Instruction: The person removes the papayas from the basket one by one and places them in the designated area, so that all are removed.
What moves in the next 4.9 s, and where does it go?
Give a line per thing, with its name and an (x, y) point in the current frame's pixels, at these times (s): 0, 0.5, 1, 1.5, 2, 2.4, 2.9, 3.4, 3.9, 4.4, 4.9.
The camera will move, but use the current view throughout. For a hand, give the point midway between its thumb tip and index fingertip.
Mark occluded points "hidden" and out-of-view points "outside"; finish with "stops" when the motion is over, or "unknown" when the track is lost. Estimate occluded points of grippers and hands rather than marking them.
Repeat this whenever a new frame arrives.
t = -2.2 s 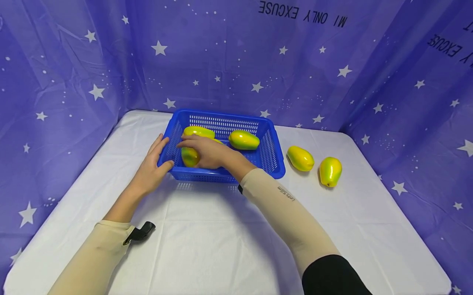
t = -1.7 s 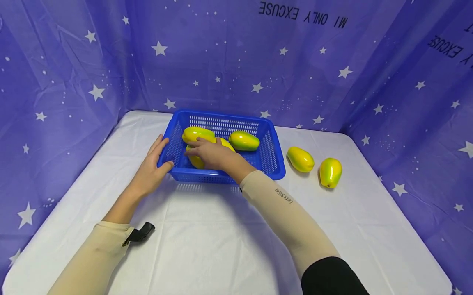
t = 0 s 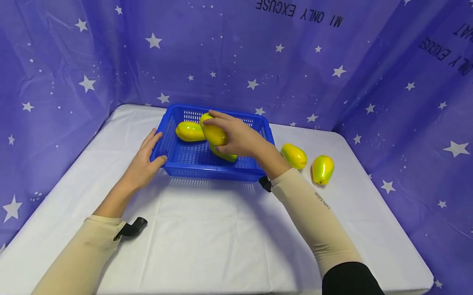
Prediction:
yellow-green papaya: (213, 130) (238, 123) (270, 120) (296, 124) (322, 132) (339, 140) (355, 152) (356, 168) (352, 175) stops
right hand: (208, 136) (231, 129) (260, 126) (285, 128) (313, 134) (331, 142) (347, 154) (349, 169) (346, 175) stops

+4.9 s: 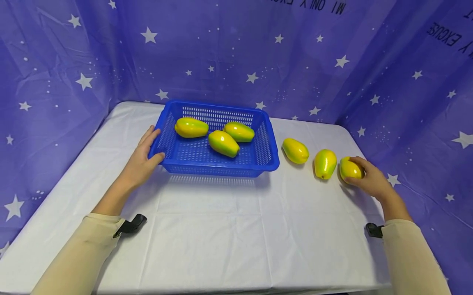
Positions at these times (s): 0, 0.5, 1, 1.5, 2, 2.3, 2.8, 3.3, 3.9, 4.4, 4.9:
right hand: (347, 168) (347, 168) (351, 160) (344, 142) (320, 132) (309, 131) (294, 129) (273, 128) (239, 135) (219, 143) (213, 148)

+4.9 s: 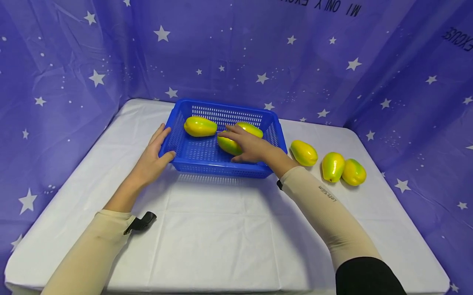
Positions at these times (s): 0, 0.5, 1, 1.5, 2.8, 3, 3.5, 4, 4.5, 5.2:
yellow-green papaya: (231, 144) (231, 144) (230, 144) (234, 138) (252, 130) (257, 128) (270, 127) (289, 124) (309, 125) (343, 142)
right hand: (223, 148) (226, 151) (228, 149) (231, 144) (250, 134) (255, 134) (268, 132) (287, 128) (308, 131) (343, 147)

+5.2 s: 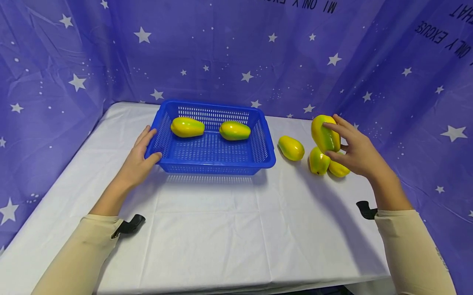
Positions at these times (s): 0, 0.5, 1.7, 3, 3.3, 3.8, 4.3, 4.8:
yellow-green papaya: (325, 134) (346, 148) (358, 182) (347, 196) stops
right hand: (325, 140) (346, 154) (358, 188) (349, 199) (346, 199) (350, 181) (342, 136) (299, 110)

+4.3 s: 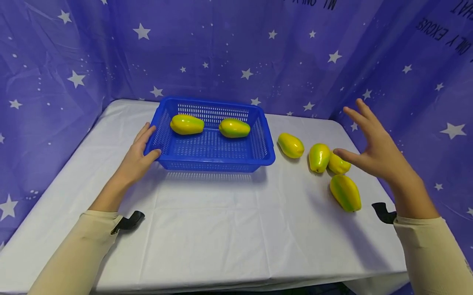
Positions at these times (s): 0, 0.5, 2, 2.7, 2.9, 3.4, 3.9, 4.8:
yellow-green papaya: (234, 128) (234, 128) (234, 128) (230, 129) (229, 133) (228, 138) (228, 130) (254, 117)
right hand: (342, 133) (299, 107) (226, 128) (225, 136) (225, 136) (225, 139) (225, 132) (252, 118)

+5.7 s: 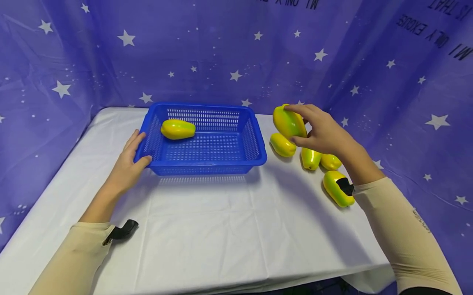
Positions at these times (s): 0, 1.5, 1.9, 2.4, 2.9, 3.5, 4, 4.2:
yellow-green papaya: (290, 123) (305, 174) (303, 177) (303, 176) (300, 178) stops
right hand: (288, 124) (302, 175) (301, 177) (301, 177) (300, 176) (301, 175) (311, 151) (310, 145)

